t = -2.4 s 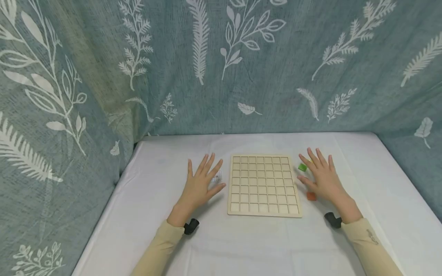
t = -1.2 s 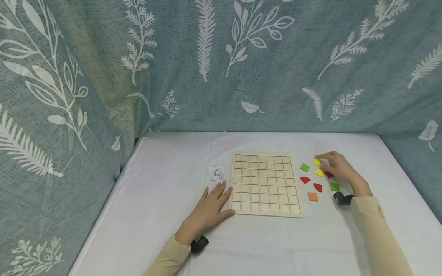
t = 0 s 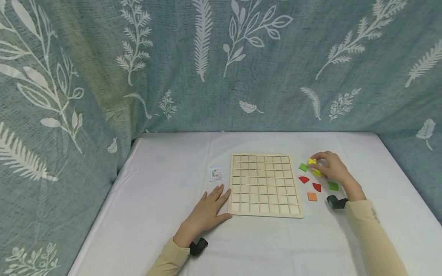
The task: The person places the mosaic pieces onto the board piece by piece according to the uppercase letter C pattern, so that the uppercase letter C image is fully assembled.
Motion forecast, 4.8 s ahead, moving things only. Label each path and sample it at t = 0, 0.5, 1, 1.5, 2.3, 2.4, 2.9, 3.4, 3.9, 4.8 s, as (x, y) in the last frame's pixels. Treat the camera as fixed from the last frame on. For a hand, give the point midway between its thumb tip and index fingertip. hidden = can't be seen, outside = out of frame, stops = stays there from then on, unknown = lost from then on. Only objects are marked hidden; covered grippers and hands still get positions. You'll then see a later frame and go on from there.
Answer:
yellow quarter-circle tile: (311, 162) (295, 164) (277, 166) (265, 165) (255, 164) stops
right hand: (299, 162) (283, 164) (266, 166) (254, 166) (244, 164) (243, 164) (243, 165) (244, 164) stops

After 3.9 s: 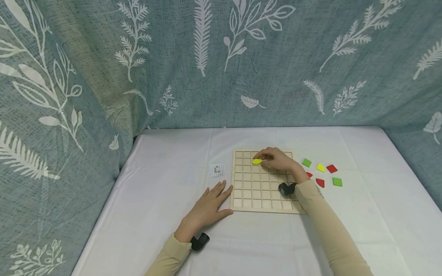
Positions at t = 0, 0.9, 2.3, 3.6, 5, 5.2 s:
right hand: (248, 160) (249, 162) (246, 161) (248, 161) (284, 164) (292, 165)

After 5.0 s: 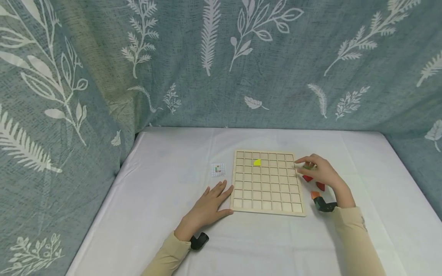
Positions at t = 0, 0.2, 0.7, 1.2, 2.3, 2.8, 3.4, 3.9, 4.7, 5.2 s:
red square tile: (333, 171) (333, 171) (333, 171) (333, 171) (333, 170) (325, 165) (308, 163) (295, 164) (275, 163) (267, 162)
right hand: (285, 166) (293, 167) (311, 167) (320, 170) (322, 170) (314, 165) (298, 163) (286, 163) (266, 162) (259, 161)

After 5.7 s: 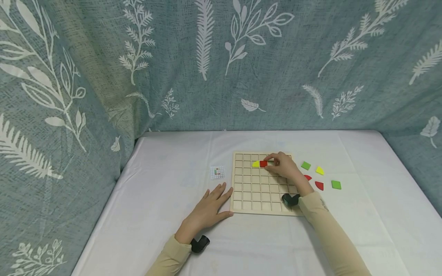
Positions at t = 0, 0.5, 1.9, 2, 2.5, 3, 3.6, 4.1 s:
right hand: (255, 163) (256, 163) (287, 165) (289, 165) (299, 167) (308, 170) (308, 170) (305, 167)

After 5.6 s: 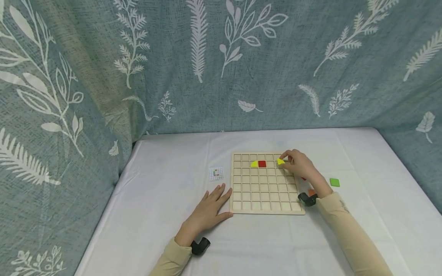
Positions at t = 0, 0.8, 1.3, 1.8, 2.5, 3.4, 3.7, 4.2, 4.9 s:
yellow quarter-circle tile: (281, 162) (272, 163) stops
green square tile: (304, 164) (304, 164) (304, 164) (304, 164) (304, 164) (304, 164) (304, 164) (304, 164) (291, 163)
right hand: (269, 162) (261, 163) (262, 164) (262, 165) (273, 161) (293, 162) (295, 164) (295, 164) (282, 162)

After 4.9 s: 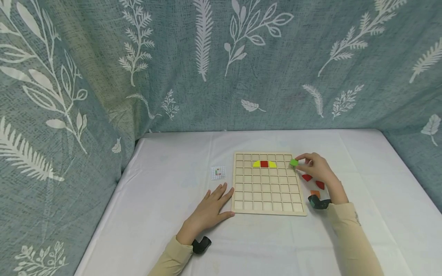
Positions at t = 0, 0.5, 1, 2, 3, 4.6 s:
green square tile: (294, 163) (280, 162) (267, 165) (257, 170) stops
right hand: (285, 163) (271, 162) (259, 164) (248, 169) (249, 170) (283, 167)

